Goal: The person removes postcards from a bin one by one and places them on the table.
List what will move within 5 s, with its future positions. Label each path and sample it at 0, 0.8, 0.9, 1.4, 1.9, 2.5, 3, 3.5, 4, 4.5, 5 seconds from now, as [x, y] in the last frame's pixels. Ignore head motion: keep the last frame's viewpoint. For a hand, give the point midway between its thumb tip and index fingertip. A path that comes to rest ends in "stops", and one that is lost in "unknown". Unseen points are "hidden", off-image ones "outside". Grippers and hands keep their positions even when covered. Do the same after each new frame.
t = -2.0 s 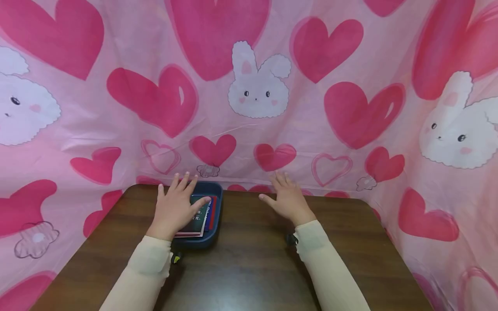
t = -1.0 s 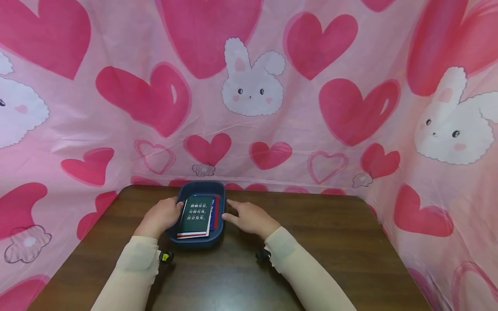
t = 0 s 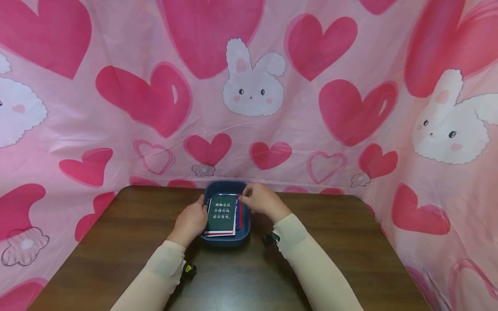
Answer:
dark green postcard: [222, 213] [221, 213] [222, 212] [222, 209] [232, 193] [267, 191] [265, 210] [264, 212] [257, 209] stops
right hand: [239, 202] [220, 209] [221, 211] [228, 207] [240, 184] [278, 187] [270, 204] [270, 208] [263, 200] [228, 195] [223, 205]

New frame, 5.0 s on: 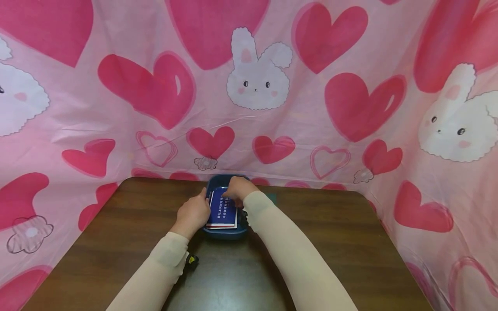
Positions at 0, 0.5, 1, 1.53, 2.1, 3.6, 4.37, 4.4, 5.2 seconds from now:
blue postcard with white text: [223, 206] [223, 206] [224, 202] [242, 189] [267, 190] [271, 208] [277, 202] stops
right hand: [226, 198] [227, 205] [226, 187] [247, 176] [273, 180] [275, 198] [225, 188] [223, 188] [225, 203]

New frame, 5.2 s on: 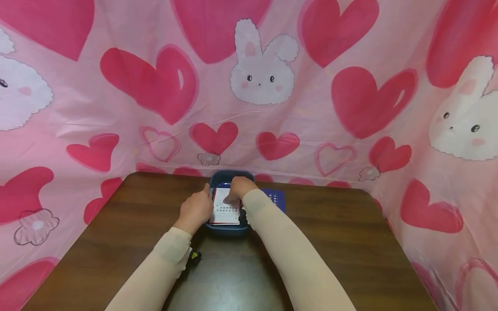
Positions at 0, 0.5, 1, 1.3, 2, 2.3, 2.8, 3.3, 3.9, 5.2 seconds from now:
white postcard with small dark text: [226, 206] [229, 203] [227, 198] [230, 191] [272, 183] [279, 192] [278, 205] [277, 205] [275, 206] [273, 202]
red postcard with large white characters: hidden [227, 218] [232, 216] [235, 214] [233, 203] stops
right hand: [227, 200] [234, 192] [231, 190] [234, 184] [280, 179] [286, 189] [287, 204] [286, 206] [284, 196] [226, 191]

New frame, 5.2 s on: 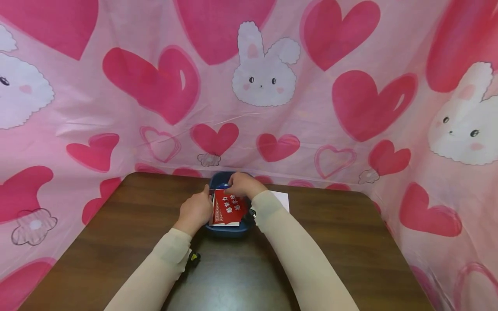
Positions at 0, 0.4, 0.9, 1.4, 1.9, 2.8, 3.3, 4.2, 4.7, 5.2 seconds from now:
red postcard with large white characters: [233, 205] [232, 205] [231, 206] [231, 200] [248, 188] [283, 200] [284, 205] [279, 207] stops
right hand: [226, 193] [229, 196] [233, 194] [235, 191] [254, 181] [291, 198] [292, 204] [291, 202] [269, 184] [230, 188]

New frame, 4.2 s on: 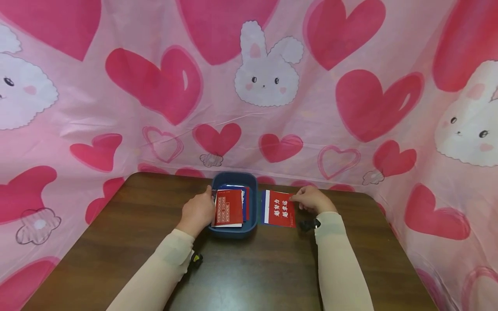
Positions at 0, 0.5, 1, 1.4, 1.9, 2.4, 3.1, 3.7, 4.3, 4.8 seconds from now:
red postcard with small text: [229, 207] [229, 207] [229, 207] [225, 209] [226, 208] [230, 199] [247, 184] [274, 188] [290, 203] [287, 210]
right hand: [294, 203] [271, 185] [233, 188] [230, 198] [231, 199] [232, 188] [252, 177] [279, 184] [292, 198] [294, 207]

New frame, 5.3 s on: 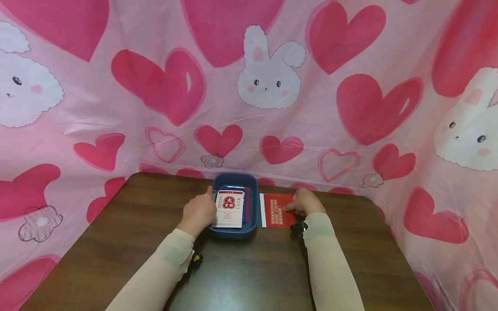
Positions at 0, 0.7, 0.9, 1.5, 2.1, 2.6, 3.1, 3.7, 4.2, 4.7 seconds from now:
white good luck postcard with red emblem: [229, 208] [229, 208] [229, 208] [229, 208] [230, 209] [230, 208] [238, 197] [256, 187] [279, 191] [291, 200]
right hand: [290, 208] [283, 196] [271, 193] [239, 185] [231, 198] [232, 202] [237, 186] [258, 179] [282, 183] [295, 192]

